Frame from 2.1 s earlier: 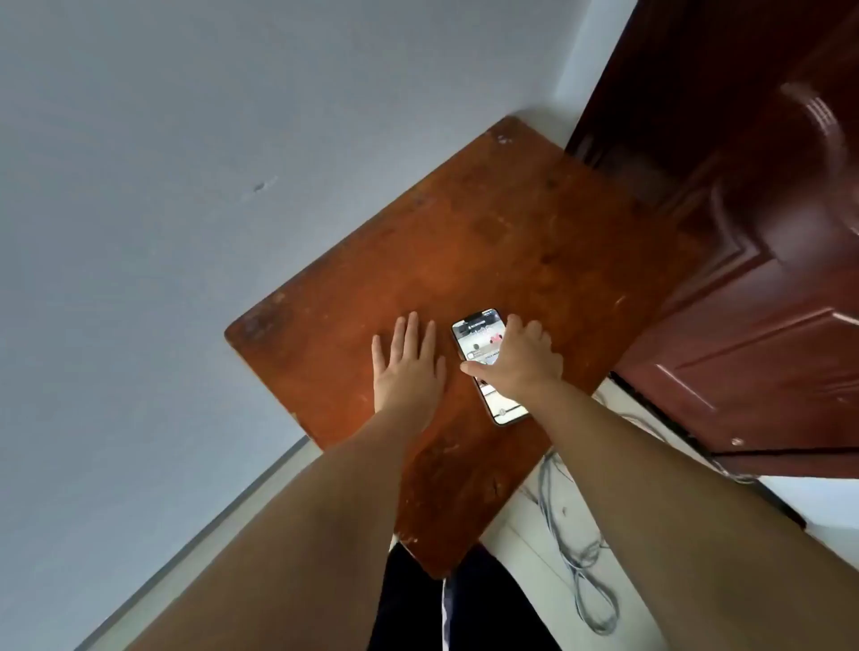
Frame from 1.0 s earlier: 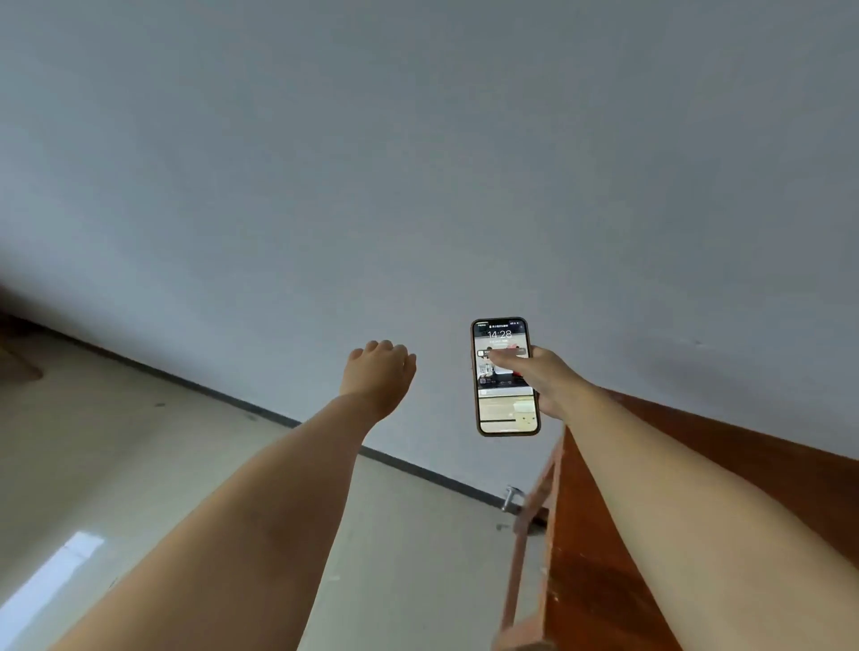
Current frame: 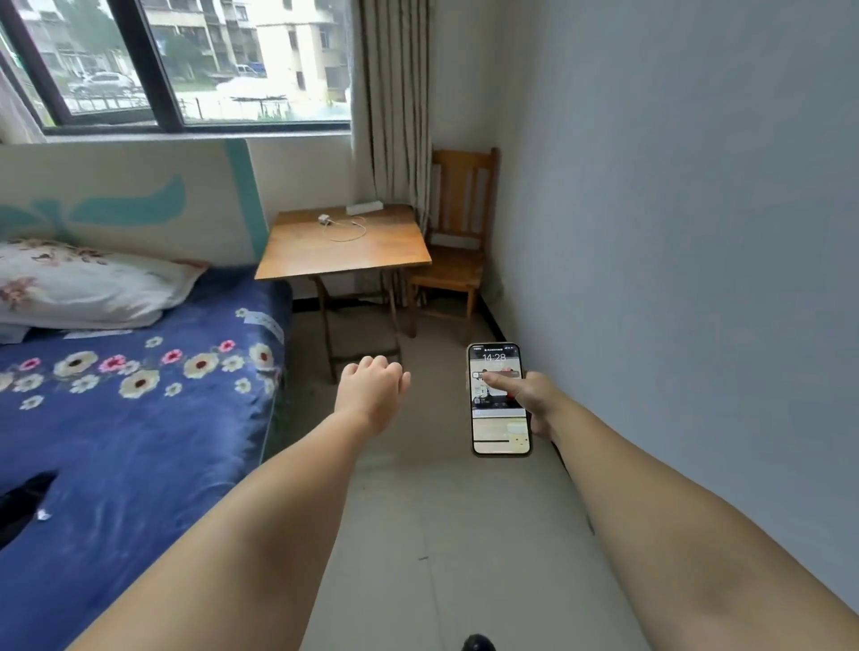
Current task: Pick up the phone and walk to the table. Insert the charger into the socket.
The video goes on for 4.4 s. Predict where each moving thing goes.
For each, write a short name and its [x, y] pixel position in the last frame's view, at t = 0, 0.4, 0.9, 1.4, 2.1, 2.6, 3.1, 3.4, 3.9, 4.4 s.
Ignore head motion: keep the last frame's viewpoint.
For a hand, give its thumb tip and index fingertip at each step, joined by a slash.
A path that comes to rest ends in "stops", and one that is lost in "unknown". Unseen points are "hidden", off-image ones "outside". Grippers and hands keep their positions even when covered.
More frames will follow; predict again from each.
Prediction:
smartphone: [498, 399] [436, 272] [370, 210] [365, 188] [365, 206] [369, 218] stops
white charger plug: [323, 220] [323, 220] [323, 220] [323, 220] [323, 220] [323, 220] [323, 220] [323, 220] [323, 220] [334, 185]
white charging cable: [348, 234] [348, 234] [348, 234] [348, 234] [348, 234] [348, 234] [348, 234] [348, 234] [348, 234] [320, 207]
left hand: [403, 373]/[390, 384] [370, 281]/[362, 293] [319, 220]/[316, 229] [327, 199]/[325, 207] [339, 218]/[337, 224] [352, 235]/[349, 231] [352, 235]/[349, 231] [344, 226]/[343, 226] [323, 227]/[318, 229] [318, 211]/[318, 213]
right hand: [479, 383]/[479, 382] [422, 274]/[423, 275] [363, 216]/[367, 218] [359, 196]/[363, 198] [363, 217]/[368, 221] [369, 230]/[372, 230] [368, 231]/[385, 234] [362, 217]/[367, 220] [322, 223]/[325, 218] [338, 186]/[335, 188]

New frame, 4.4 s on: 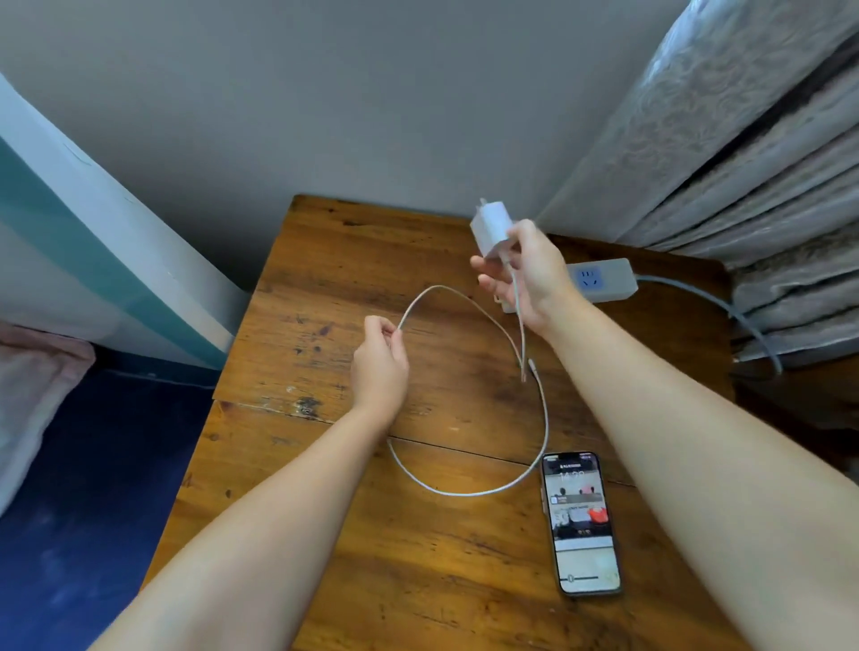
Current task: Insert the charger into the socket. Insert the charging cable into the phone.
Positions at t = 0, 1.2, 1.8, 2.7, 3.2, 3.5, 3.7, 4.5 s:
smartphone: [580, 523] [580, 523] [580, 523] [580, 523] [580, 523] [591, 525] [596, 522] [642, 529]
white charger plug: [491, 228] [560, 270] [548, 273] [562, 276] stops
white charging cable: [409, 311] [463, 352] [448, 348] [452, 364] [423, 382] [421, 388] [422, 389] [435, 387]
left hand: [395, 329]/[396, 332] [459, 348]/[470, 357] [444, 346]/[455, 355] [446, 370]/[450, 372] [604, 512]/[553, 482] [599, 518]/[521, 460] [595, 512]/[537, 485] [655, 518]/[636, 492]
right hand: [506, 237]/[493, 229] [563, 276]/[551, 252] [548, 286]/[546, 262] [551, 374]/[551, 379] [611, 351]/[603, 337] [621, 363]/[610, 346] [620, 365]/[613, 351] [639, 352]/[633, 338]

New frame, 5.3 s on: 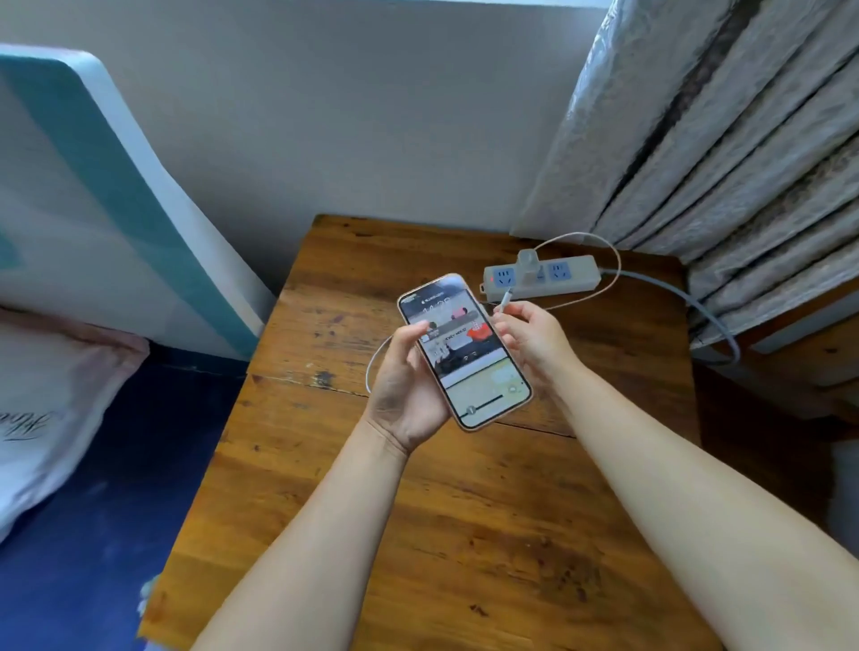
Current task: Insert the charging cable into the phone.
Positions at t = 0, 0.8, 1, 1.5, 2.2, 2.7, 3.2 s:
smartphone: [464, 352] [407, 313] [404, 307] [419, 298] [438, 321] [447, 330] [448, 338]
white charging cable: [374, 357] [419, 443] [415, 452] [398, 465] [401, 473] stops
left hand: [440, 317]/[478, 308] [359, 289]/[429, 280] [353, 281]/[428, 271] [372, 259]/[448, 264] [387, 277]/[462, 278] [395, 289]/[461, 288] [397, 296]/[445, 291]
right hand: [489, 313]/[487, 308] [454, 349]/[433, 349] [449, 355]/[433, 361] [436, 381]/[426, 393] [481, 359]/[453, 354] [493, 367]/[463, 360] [498, 369]/[473, 364]

